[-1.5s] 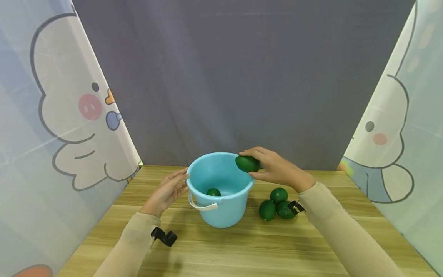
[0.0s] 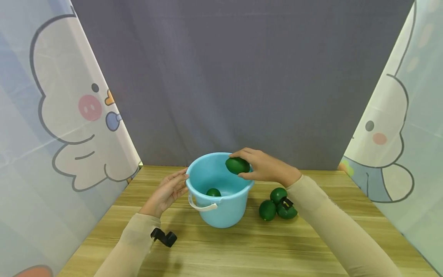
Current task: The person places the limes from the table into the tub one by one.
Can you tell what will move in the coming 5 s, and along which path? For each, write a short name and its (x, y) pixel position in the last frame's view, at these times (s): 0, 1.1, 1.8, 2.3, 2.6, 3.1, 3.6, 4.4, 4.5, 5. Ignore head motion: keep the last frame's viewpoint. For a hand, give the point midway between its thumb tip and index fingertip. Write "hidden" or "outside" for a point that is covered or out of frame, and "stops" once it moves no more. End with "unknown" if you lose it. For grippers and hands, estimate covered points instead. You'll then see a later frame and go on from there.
dark green lime: (237, 165) hidden (231, 190) stops
right hand: (234, 169) (231, 172) (242, 172) (249, 173) (252, 175) (257, 179) (263, 183) (273, 192) (274, 193) (280, 200)

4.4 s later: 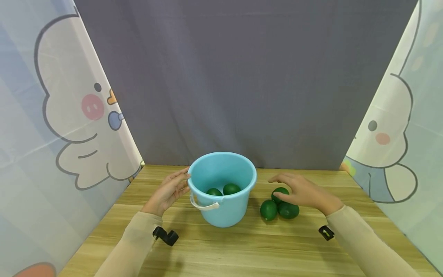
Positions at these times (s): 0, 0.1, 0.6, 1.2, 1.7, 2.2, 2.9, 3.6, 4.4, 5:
dark green lime: (289, 210) (289, 210) (289, 210) (289, 210) (289, 209) (288, 210) (288, 212) (289, 210) (289, 205) (290, 201)
right hand: (274, 192) (275, 193) (281, 200) (285, 212) (285, 214) (285, 217) (286, 220) (286, 217) (287, 211) (288, 207)

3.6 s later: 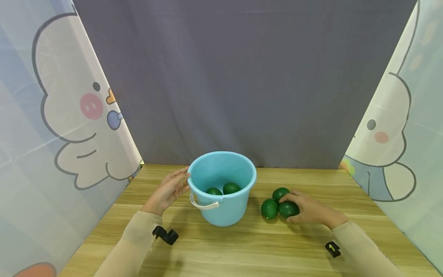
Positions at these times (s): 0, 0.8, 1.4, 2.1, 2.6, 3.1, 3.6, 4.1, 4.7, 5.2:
dark green lime: (289, 209) (289, 204) (290, 200) (292, 194) (289, 188) (287, 183) (286, 178) (283, 174) (279, 171) (273, 167)
right hand: (286, 216) (287, 210) (288, 206) (288, 199) (286, 193) (284, 188) (283, 183) (280, 179) (276, 175) (270, 171)

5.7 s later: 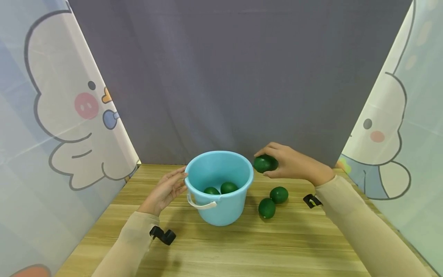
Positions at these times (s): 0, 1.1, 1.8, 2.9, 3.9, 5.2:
dark green lime: (265, 164) (252, 160) (242, 160) (234, 163) hidden hidden
right hand: (262, 168) (248, 165) (237, 165) (228, 168) (229, 170) (249, 172)

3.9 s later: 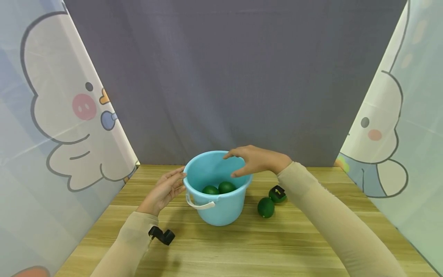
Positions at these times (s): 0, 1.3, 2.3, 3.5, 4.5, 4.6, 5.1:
right hand: (227, 170) (247, 171) (258, 179) (263, 201) (264, 214) (264, 215) (264, 219)

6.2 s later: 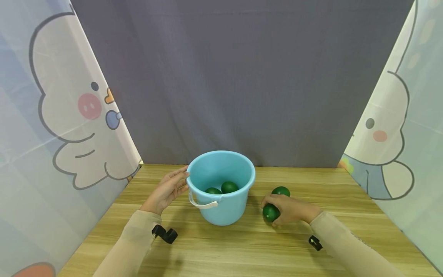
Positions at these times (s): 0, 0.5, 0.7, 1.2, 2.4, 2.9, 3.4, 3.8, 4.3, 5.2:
dark green lime: (271, 212) (273, 209) (275, 206) (277, 199) (279, 186) (279, 179) (278, 174) (277, 172) (276, 168) (267, 163)
right hand: (269, 222) (271, 217) (273, 214) (276, 208) (275, 194) (275, 186) (275, 182) (274, 179) (272, 175) (263, 170)

